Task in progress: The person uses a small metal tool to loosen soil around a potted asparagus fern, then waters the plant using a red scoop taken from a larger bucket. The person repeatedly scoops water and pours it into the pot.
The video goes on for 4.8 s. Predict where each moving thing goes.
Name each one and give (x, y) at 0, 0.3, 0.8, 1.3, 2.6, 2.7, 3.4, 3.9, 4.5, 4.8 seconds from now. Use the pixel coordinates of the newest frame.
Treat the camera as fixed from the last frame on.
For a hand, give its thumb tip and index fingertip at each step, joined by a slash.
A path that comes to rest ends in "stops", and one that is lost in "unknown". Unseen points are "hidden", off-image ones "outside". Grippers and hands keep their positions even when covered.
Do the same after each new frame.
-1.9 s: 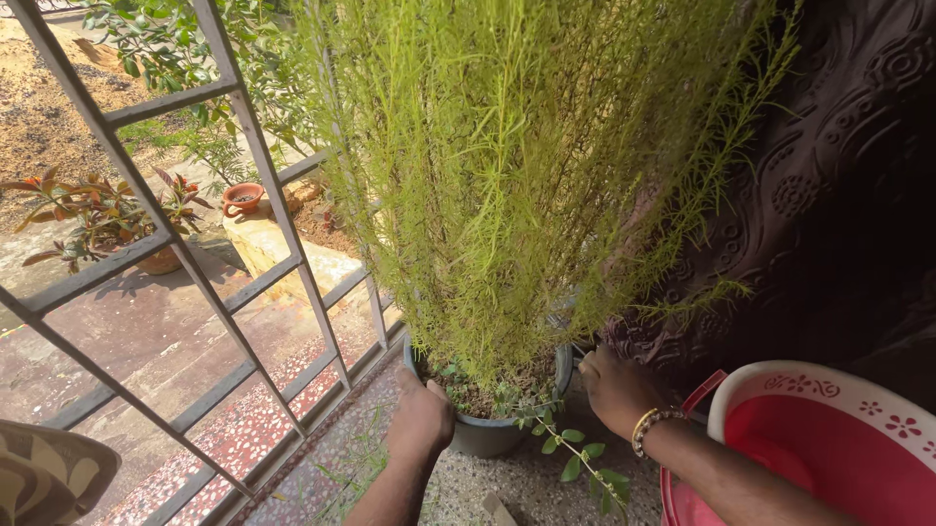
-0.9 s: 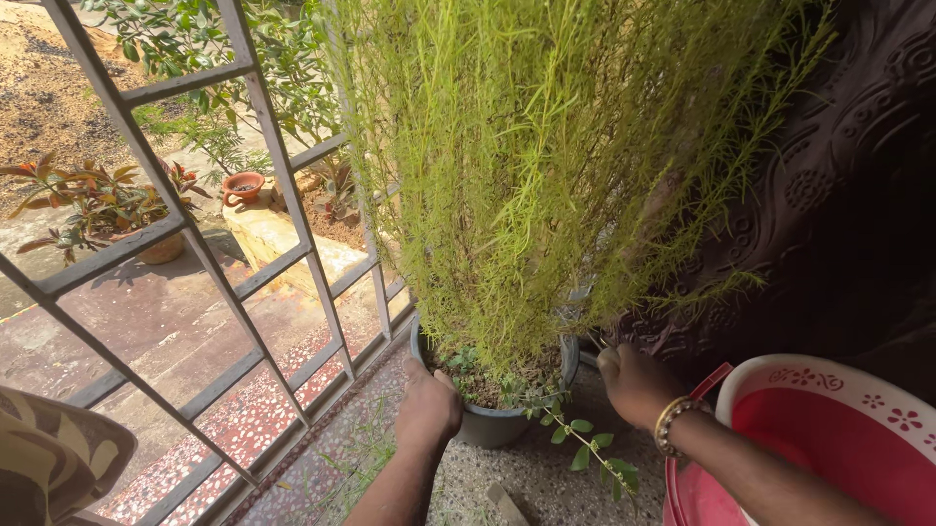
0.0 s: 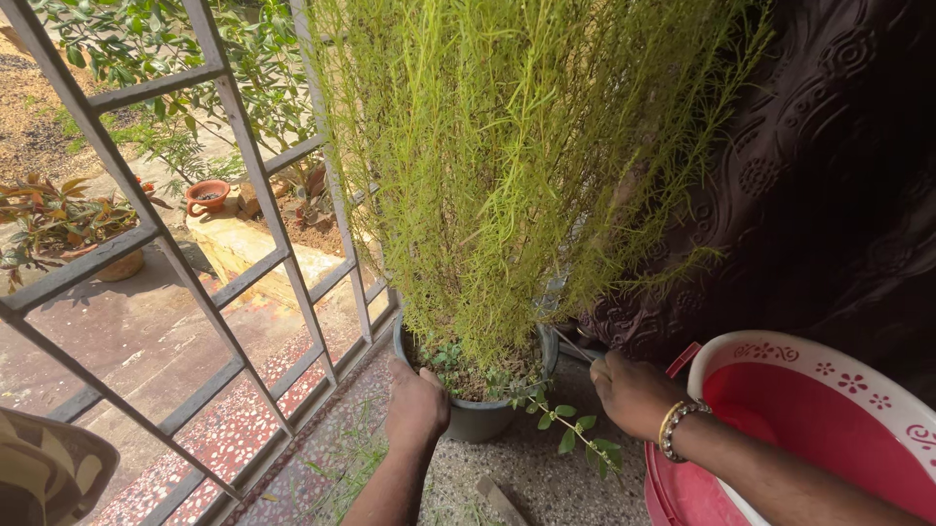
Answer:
thin metal digging tool with handle: (598, 362) (595, 354) (600, 371) (597, 382) (569, 380) (573, 375) (540, 355) (536, 344) (575, 362) (583, 362)
right hand: (600, 377)/(612, 382) (597, 371)/(612, 371) (603, 386)/(619, 387) (595, 393)/(607, 395) (567, 386)/(577, 393) (569, 379)/(581, 384) (533, 352)/(535, 360) (527, 342)/(532, 349) (566, 364)/(571, 376) (576, 367)/(587, 373)

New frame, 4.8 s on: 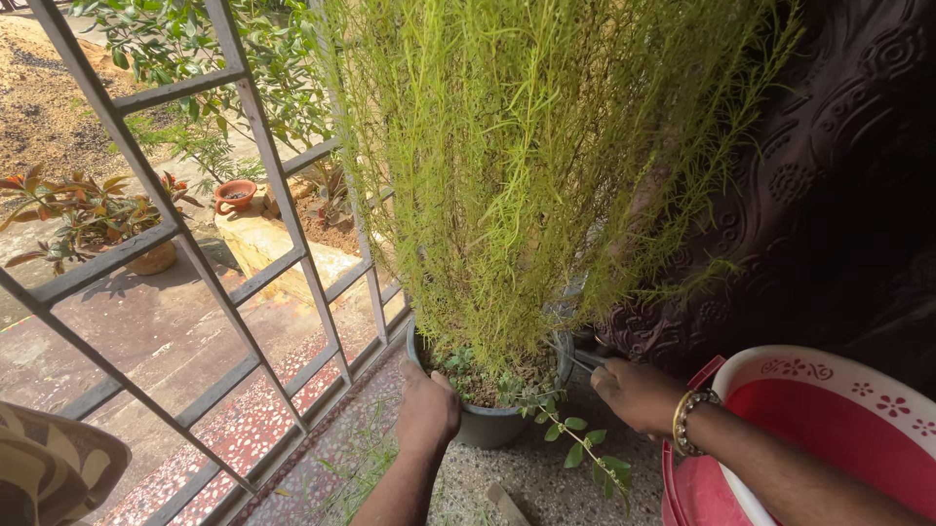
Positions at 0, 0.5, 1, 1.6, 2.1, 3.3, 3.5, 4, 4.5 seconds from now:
dark pot with feathery green plant: (490, 365) (490, 365) (493, 366) (473, 374) (476, 376) (466, 365) stops
thin metal digging tool with handle: (601, 374) (613, 357) (616, 394) (633, 369) (594, 426) (505, 431) (514, 446) (501, 452) (488, 411)
left hand: (436, 374)/(412, 368) (438, 377)/(408, 367) (437, 375)/(420, 390) (474, 409)/(471, 437) (391, 398)/(406, 386) (402, 341)/(399, 362) (397, 343)/(400, 359) (401, 367)/(391, 369) (402, 371)/(390, 372)
right hand: (594, 379)/(605, 386) (611, 362)/(627, 377) (613, 401)/(632, 409) (624, 375)/(650, 391) (587, 434)/(608, 446) (504, 448)/(519, 443) (511, 470)/(520, 454) (495, 472)/(510, 457) (483, 423)/(499, 421)

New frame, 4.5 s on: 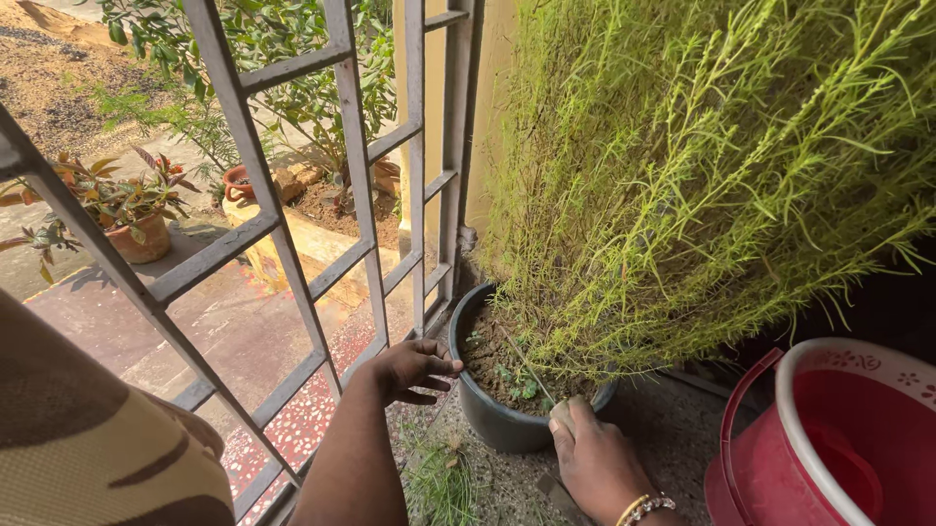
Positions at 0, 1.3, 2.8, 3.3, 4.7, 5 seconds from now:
thin metal digging tool with handle: (559, 409) (570, 437) (614, 439) (621, 445) (640, 431) (630, 436)
right hand: (556, 421)/(569, 418) (569, 452)/(575, 434) (621, 452)/(631, 451) (626, 458)/(638, 458) (640, 450)/(652, 446) (630, 451)/(640, 440)

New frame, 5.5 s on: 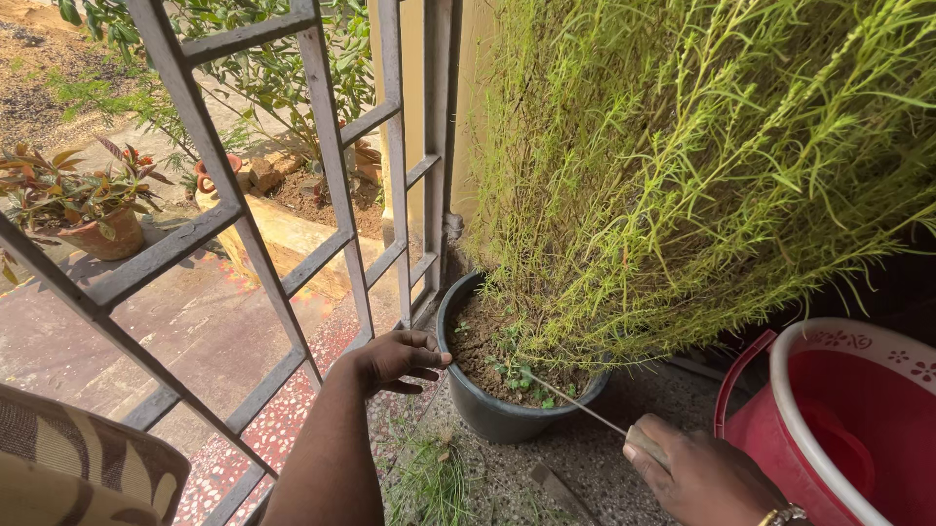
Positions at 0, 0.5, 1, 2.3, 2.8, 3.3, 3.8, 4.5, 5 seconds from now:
thin metal digging tool with handle: (630, 435) (659, 413) (684, 405) (686, 411) (693, 404) (684, 398) (680, 401) (675, 390) (665, 421)
left hand: (450, 359)/(436, 361) (455, 363)/(433, 367) (451, 367)/(414, 379) (462, 364)/(451, 392) stops
right hand: (630, 450)/(644, 451) (653, 436)/(661, 421) (690, 425)/(696, 416) (686, 421)/(708, 428) (703, 415)/(716, 416) (685, 408)/(700, 418) (677, 412)/(694, 419) (684, 409)/(699, 411) (678, 444)/(671, 406)

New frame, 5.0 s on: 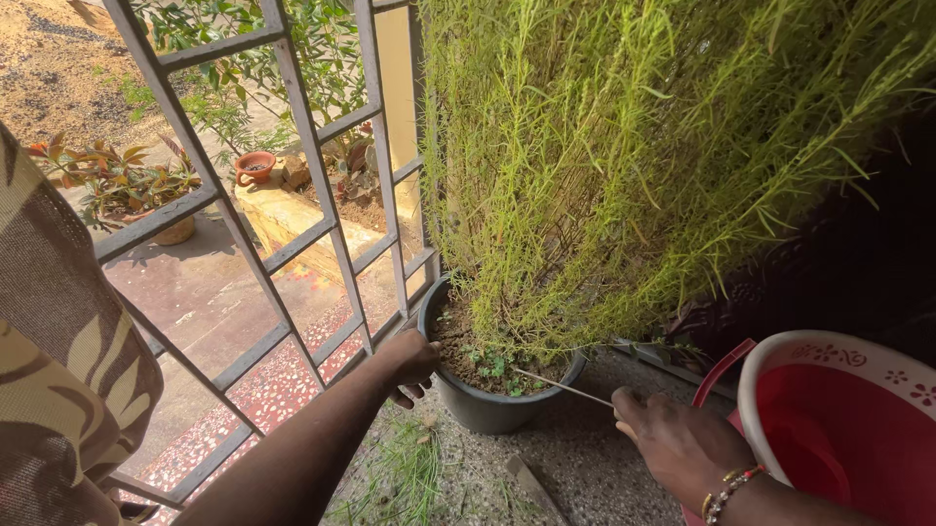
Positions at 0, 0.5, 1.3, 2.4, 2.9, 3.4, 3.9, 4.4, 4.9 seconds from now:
thin metal digging tool with handle: (616, 408) (626, 400) (614, 414) (626, 397) (638, 391) (649, 347) (613, 348) (619, 342) (624, 344)
left hand: (439, 342)/(431, 369) (439, 341)/(429, 367) (440, 343)/(434, 372) (442, 343)/(434, 359) (443, 344)/(434, 362) (442, 341)/(421, 355) (457, 372)/(432, 370) stops
right hand: (624, 429)/(625, 394) (635, 431)/(649, 419) (608, 424)/(630, 429) (617, 408)/(634, 417) (630, 408)/(655, 416) (652, 359)/(669, 367) (605, 352)/(615, 364) (606, 355)/(612, 357) (613, 356)/(622, 367)

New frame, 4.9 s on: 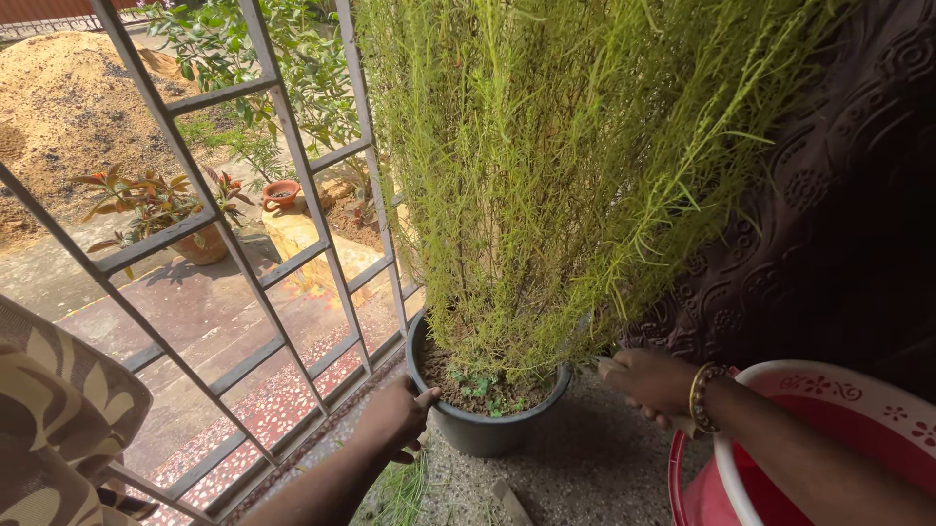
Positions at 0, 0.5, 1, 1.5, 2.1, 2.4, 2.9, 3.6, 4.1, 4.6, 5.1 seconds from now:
thin metal digging tool with handle: (608, 367) (601, 367) (594, 377) (592, 381) (462, 490) (425, 464) (426, 482) (411, 513) stops
left hand: (440, 389)/(422, 398) (440, 390)/(422, 400) (441, 389)/(422, 398) (443, 396)/(415, 397) (452, 439)/(465, 479) (425, 464)/(407, 493) outside (467, 450)/(449, 457) (415, 421)/(411, 429) (455, 356)/(444, 335) (474, 333)/(457, 327)
right hand: (600, 380)/(611, 392) (592, 384)/(599, 397) (587, 382)/(600, 384) (583, 384)/(585, 383) (509, 521)/(518, 513) (536, 379)/(545, 364) (524, 369)/(542, 366) (550, 382)/(557, 381) (475, 400)/(477, 398) (516, 388)/(523, 384) (508, 359)/(530, 355)

